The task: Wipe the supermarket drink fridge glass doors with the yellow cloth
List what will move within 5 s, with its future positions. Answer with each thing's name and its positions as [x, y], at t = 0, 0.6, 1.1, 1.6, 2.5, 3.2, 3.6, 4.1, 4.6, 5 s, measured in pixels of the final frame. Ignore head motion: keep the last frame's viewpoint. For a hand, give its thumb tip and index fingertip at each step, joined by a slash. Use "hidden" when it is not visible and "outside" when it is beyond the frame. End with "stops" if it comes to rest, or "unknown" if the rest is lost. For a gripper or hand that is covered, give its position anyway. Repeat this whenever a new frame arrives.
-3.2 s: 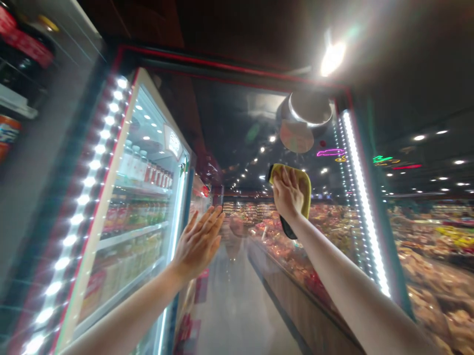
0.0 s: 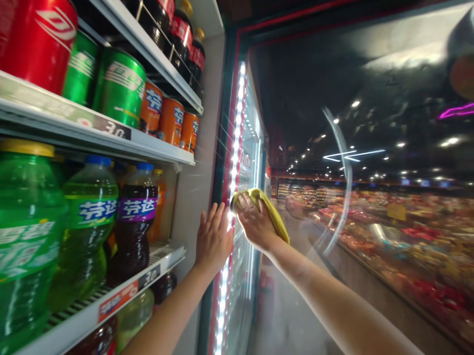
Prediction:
yellow cleaning cloth with black trim: [261, 212] [275, 219] [299, 216] [331, 209] [397, 224] [460, 202] outside outside outside outside
left hand: [228, 228]/[231, 209] [243, 225]/[245, 206] [258, 220]/[261, 201] [279, 218]/[283, 196] [323, 226]/[338, 204] [375, 227]/[406, 205] [397, 237]/[437, 220] [455, 247]/outside outside outside
right hand: [242, 218]/[232, 205] [257, 222]/[246, 212] [281, 218]/[271, 207] [313, 208]/[305, 194] [371, 215]/[365, 196] [423, 202]/[413, 181] [452, 226]/[434, 205] outside outside outside

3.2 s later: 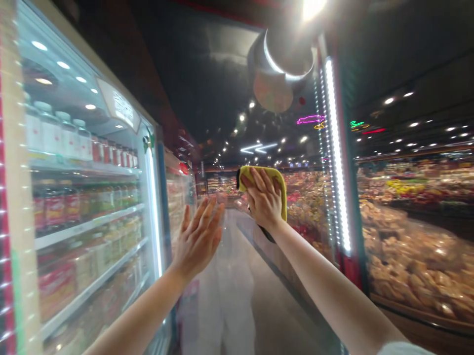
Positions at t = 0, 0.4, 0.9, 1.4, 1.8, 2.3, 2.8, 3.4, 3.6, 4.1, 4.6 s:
yellow cleaning cloth with black trim: [264, 192] [278, 206] [307, 196] [325, 185] [333, 207] [341, 157] [347, 225] [325, 217] [320, 201] [313, 216] [296, 219]
left hand: [216, 228]/[224, 206] [233, 231]/[245, 212] [265, 226]/[272, 206] [280, 224]/[286, 204] [287, 228]/[293, 208] [296, 223]/[305, 203] [291, 235]/[300, 215] [283, 238]/[289, 217] [274, 241]/[280, 220] [263, 249]/[271, 228] [249, 262]/[255, 239]
right hand: [249, 196]/[242, 181] [266, 209]/[258, 196] [295, 199]/[287, 187] [315, 183]/[310, 169] [334, 207]/[321, 197] [327, 162]/[320, 149] [340, 225]/[330, 214] [316, 213]/[310, 201] [310, 207]/[309, 193] [301, 221]/[298, 206] [283, 225]/[279, 210]

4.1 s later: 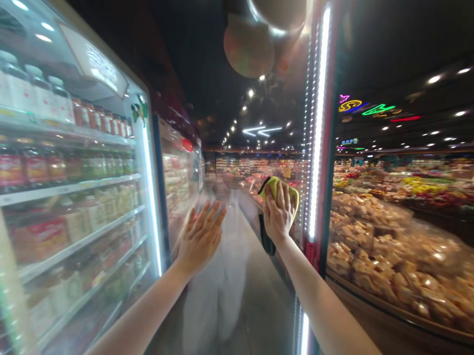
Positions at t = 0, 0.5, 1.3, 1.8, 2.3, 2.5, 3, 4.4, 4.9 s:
yellow cleaning cloth with black trim: [280, 204] [259, 205] [237, 234] [197, 244] [170, 249] [145, 229] [123, 243] [26, 231] outside
left hand: [218, 230]/[225, 210] [200, 240]/[207, 219] [147, 263]/[145, 239] [109, 282]/[112, 255] [75, 299]/[80, 269] [67, 303]/[70, 273] [34, 320]/[39, 286] outside outside
right hand: [267, 207]/[266, 192] [244, 209]/[243, 193] [223, 233]/[215, 220] [181, 247]/[169, 234] [152, 252]/[136, 240] [127, 236]/[120, 216] [102, 253]/[93, 235] outside outside

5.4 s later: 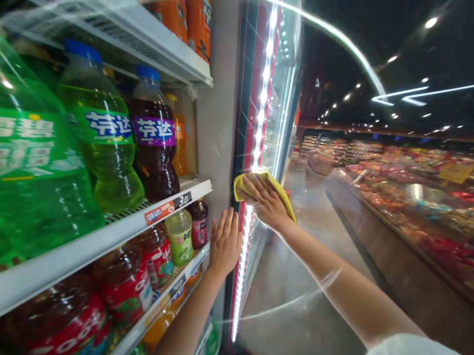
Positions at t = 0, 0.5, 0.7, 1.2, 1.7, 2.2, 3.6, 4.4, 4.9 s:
yellow cleaning cloth with black trim: [264, 193] [271, 220] [281, 187] [283, 214] [298, 215] [355, 224] outside outside outside
left hand: [238, 232]/[238, 212] [230, 239]/[234, 219] [234, 235]/[238, 214] [239, 235]/[244, 215] [257, 234]/[260, 215] [279, 234]/[286, 215] [361, 257]/[386, 241] [418, 287]/[463, 279] [462, 303]/outside
right hand: [251, 200]/[236, 190] [258, 225]/[247, 216] [265, 193]/[257, 176] [270, 222]/[261, 212] [285, 223]/[277, 211] [332, 228]/[326, 212] [446, 270]/[434, 248] outside outside

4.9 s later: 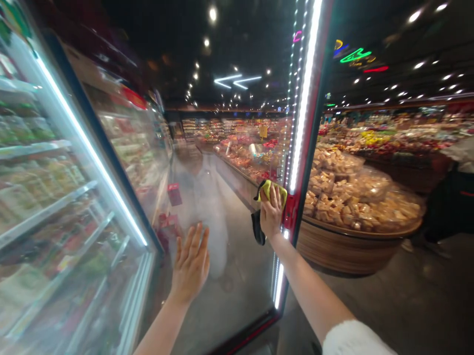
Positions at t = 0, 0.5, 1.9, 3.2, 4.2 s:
yellow cleaning cloth with black trim: [270, 200] [288, 202] [272, 223] [226, 242] [143, 298]
left hand: [205, 250]/[207, 233] [226, 244]/[231, 226] [221, 260]/[226, 240] [162, 304]/[169, 273] outside/[65, 336]
right hand: [263, 208]/[256, 195] [289, 207]/[281, 194] [267, 227]/[264, 214] [213, 251]/[208, 238] [125, 308]/[117, 289]

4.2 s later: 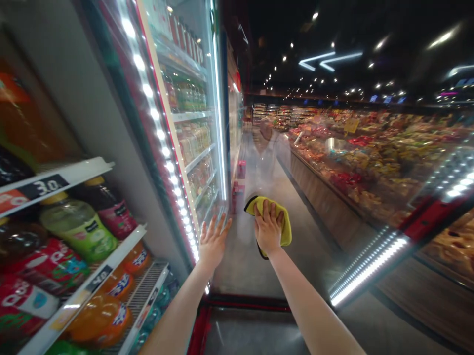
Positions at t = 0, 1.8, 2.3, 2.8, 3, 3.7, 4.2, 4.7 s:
yellow cleaning cloth with black trim: [270, 221] [212, 237] [225, 242] [229, 232] [243, 244] [267, 233] [290, 246] [308, 241]
left hand: [219, 238]/[231, 220] [166, 273]/[170, 249] [178, 276]/[183, 253] [182, 279]/[185, 258] [182, 268]/[185, 250] [218, 230]/[218, 221] [235, 234]/[234, 226] [250, 235]/[253, 228]
right hand: [258, 222]/[256, 208] [202, 236]/[193, 229] [199, 241]/[199, 229] [210, 241]/[204, 234] [228, 245]/[213, 240] [249, 233]/[243, 226] [276, 237]/[273, 230] [295, 229]/[297, 221]

